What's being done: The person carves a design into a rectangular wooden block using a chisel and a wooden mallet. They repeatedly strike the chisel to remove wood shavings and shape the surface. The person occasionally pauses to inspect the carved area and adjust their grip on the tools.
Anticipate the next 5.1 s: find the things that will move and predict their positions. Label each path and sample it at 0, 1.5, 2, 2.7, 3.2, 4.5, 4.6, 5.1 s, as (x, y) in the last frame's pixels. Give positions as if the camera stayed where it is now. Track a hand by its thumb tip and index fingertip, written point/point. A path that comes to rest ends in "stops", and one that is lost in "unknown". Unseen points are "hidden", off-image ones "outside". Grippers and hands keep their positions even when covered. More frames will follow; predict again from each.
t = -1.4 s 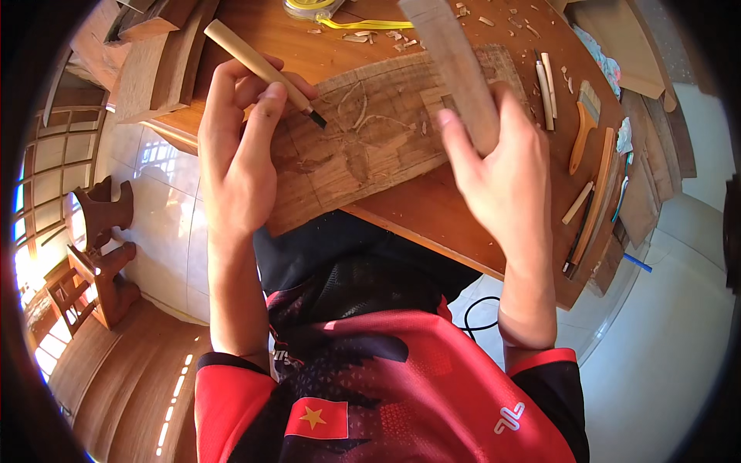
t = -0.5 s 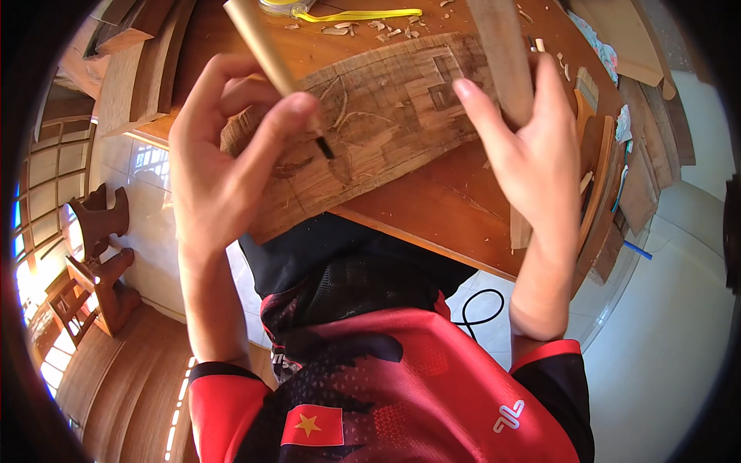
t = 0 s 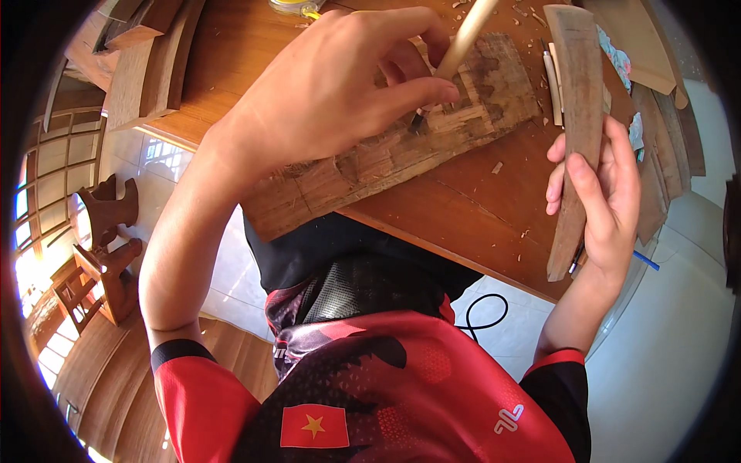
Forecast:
wood-handled chisel: (455, 56) (465, 70) (464, 70) (467, 82) (461, 82) (456, 96) (456, 97) (462, 75)
flat wooden mallet stick: (581, 139) (620, 126) (602, 126) (602, 129) (600, 135) (569, 130) (580, 130) (581, 136)
left hand: (451, 95)/(438, 56) (466, 99)/(462, 65) (469, 99)/(460, 62) (448, 98)/(457, 71) (457, 97)/(467, 65) (451, 112)/(461, 85) (444, 110)/(458, 84) (454, 91)/(448, 71)
right hand: (576, 152)/(576, 107) (602, 93)/(591, 66) (596, 109)/(581, 92) (601, 107)/(585, 90) (599, 116)/(583, 118) (561, 119)/(543, 109) (583, 111)/(564, 101) (570, 136)/(564, 114)

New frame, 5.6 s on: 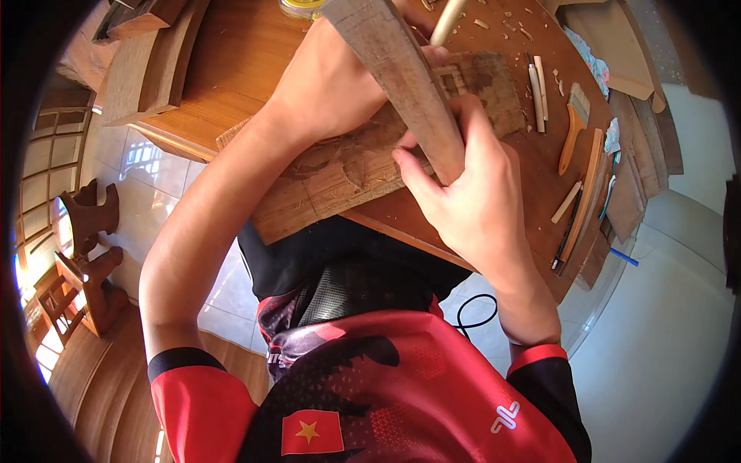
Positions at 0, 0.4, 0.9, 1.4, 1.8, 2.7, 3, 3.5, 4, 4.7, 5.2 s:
wood-handled chisel: (441, 35) (449, 77) (452, 82) (451, 83) (451, 83) (455, 94) (447, 96) (446, 96) (445, 100) (449, 105) (448, 106)
flat wooden mallet stick: (431, 125) (629, 137) (600, 136) (597, 142) (555, 138) (575, 151) (538, 156) (532, 162) (537, 145) (555, 128) (567, 128)
left hand: (441, 57)/(428, 39) (450, 98)/(439, 81) (449, 110)/(447, 95) (453, 108)/(451, 91) (452, 103)/(446, 92) (456, 108)/(461, 78) (447, 111)/(453, 82) (439, 108)/(448, 76) (442, 114)/(447, 87) (443, 115)/(447, 97) (435, 115)/(440, 100)
right hand: (406, 153)/(431, 127) (613, 72)/(622, 69) (602, 139)/(583, 98) (594, 153)/(578, 106) (557, 120)/(553, 82) (576, 146)/(578, 102) (546, 160)/(544, 115) (534, 166)/(538, 119) (539, 140)/(537, 98) (548, 113)/(538, 68) (572, 110)/(558, 69)

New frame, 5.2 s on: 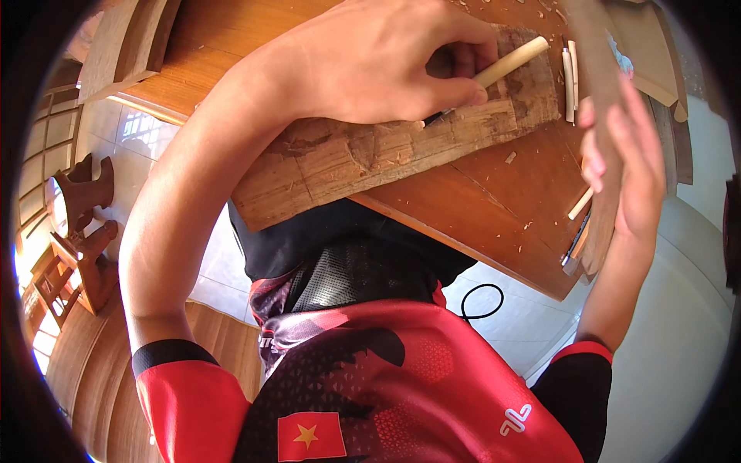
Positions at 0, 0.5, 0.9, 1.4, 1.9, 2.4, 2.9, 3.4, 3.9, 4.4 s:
wood-handled chisel: (485, 79) (485, 84) (480, 85) (481, 89) (463, 104) (488, 42) outside (469, 8) (494, 76) (497, 70)
flat wooden mallet stick: (607, 125) (607, 139) (605, 140) (595, 142) (563, 149) (594, 158) (465, 114) (627, 144) (623, 144) (616, 128)
small pale wood chip: hidden hidden hidden hidden hidden (404, 132) (414, 127) (572, 72) hidden hidden
left hand: (470, 87)/(475, 71) (473, 99)/(494, 72) (466, 97)/(466, 77) (468, 102)/(473, 75) (462, 120)/(455, 88) (479, 63)/(471, 52) (479, 14)/(449, 0) (472, 32)/(457, 21) (488, 101)/(482, 73) (484, 94)/(483, 79)
right hand: (617, 108)/(602, 61) (606, 125)/(594, 80) (610, 130)/(602, 85) (599, 134)/(587, 88) (567, 145)/(557, 98) (549, 169)/(553, 132) (419, 136)/(457, 109) (577, 96)/(590, 104) (586, 124)/(598, 134) (617, 140)/(597, 98)

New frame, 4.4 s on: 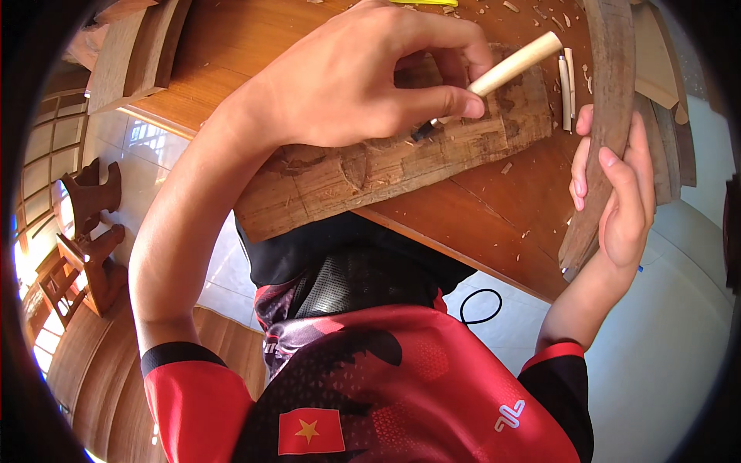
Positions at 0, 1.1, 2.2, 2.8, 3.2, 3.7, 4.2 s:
wood-handled chisel: (486, 84) (479, 87) (467, 91) (469, 89) (473, 93) (465, 92) (459, 96)
flat wooden mallet stick: (609, 137) (602, 136) (579, 136) (570, 134) (599, 141) (568, 139) (558, 146)
left hand: (474, 109)/(474, 94) (471, 104)/(486, 76) (472, 109)/(497, 66) (466, 105)/(473, 81) (471, 107)/(478, 80) (460, 109)/(474, 81) (454, 107)/(457, 83)
right hand: (609, 148)/(591, 106) (603, 119)/(577, 94) (588, 116)/(560, 97) (586, 116)/(557, 95) (591, 119)/(564, 92) (591, 105)/(563, 86) (576, 109)/(547, 94)

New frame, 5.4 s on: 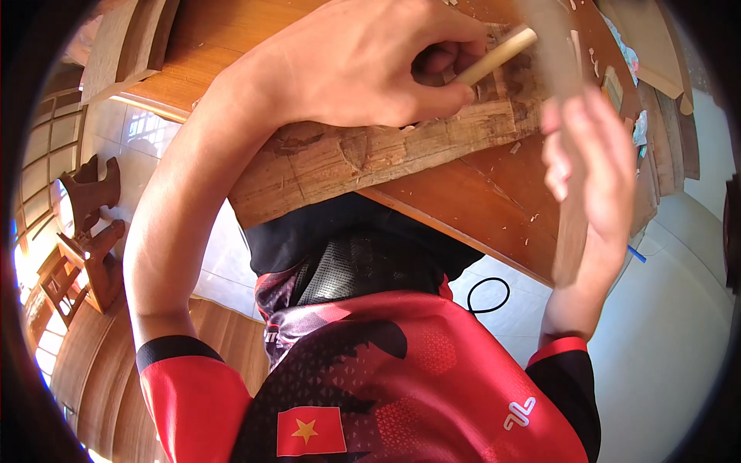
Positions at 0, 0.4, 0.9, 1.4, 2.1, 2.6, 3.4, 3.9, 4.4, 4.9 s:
wood-handled chisel: (470, 76) (470, 77) (467, 82) (462, 80) outside (236, 30) (241, 59) (450, 44) (489, 92) (504, 102)
flat wooden mallet stick: (570, 133) (567, 136) (578, 140) (575, 139) (500, 101) (422, 105) (664, 161) (596, 151) (598, 155) (602, 179)
left hand: (453, 97)/(450, 72) (451, 103)/(454, 76) (448, 103)/(447, 74) (444, 106)/(441, 79) outside (245, 45)/(243, 60) (270, 84)/(253, 83) (444, 81)/(417, 67) (480, 115)/(470, 88) (491, 126)/(486, 106)
right hand: (587, 97)/(558, 89) (578, 98)/(550, 90) (576, 101)/(545, 95) (580, 107)/(549, 99) (462, 143)/(484, 106) (407, 141)/(440, 101) (619, 107)/(623, 81) (552, 157)/(548, 114) (583, 162)/(569, 115) (617, 191)/(591, 139)

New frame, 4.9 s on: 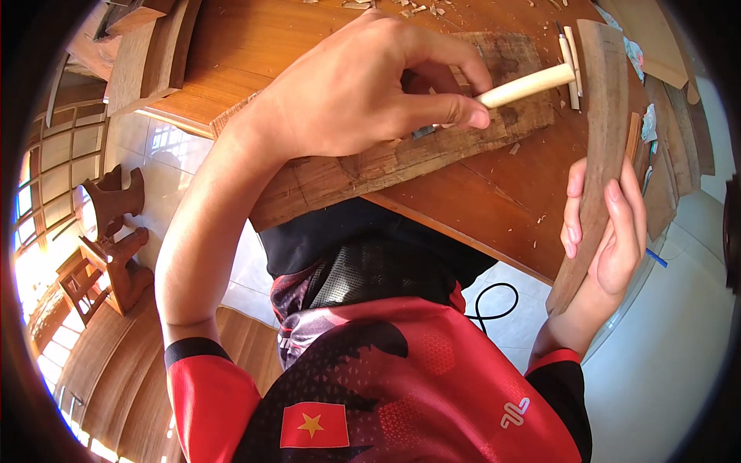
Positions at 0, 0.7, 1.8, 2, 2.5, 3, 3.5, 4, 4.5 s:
wood-handled chisel: (493, 98) (497, 111) (481, 123) (482, 121) (524, 63) (524, 95) (517, 95) (509, 85) (505, 90)
flat wooden mallet stick: (603, 168) (595, 199) (581, 205) (572, 204) (587, 206) (588, 210) (595, 212) (613, 221) (605, 207)
left hand: (482, 121)/(478, 104) (480, 137)/(473, 108) (469, 141)/(461, 112) (470, 134)/(460, 109) (501, 77)/(502, 69) (495, 120)/(497, 99) (494, 115)/(497, 96) (494, 108)/(492, 88) (495, 110)/(491, 91)
right hand: (617, 177)/(590, 130) (610, 229)/(613, 157) (599, 197)/(598, 139) (597, 195)/(594, 138) (606, 203)/(606, 147) (600, 214)/(604, 158) (608, 224)/(612, 159) (626, 229)/(630, 157) (614, 218)/(623, 151)

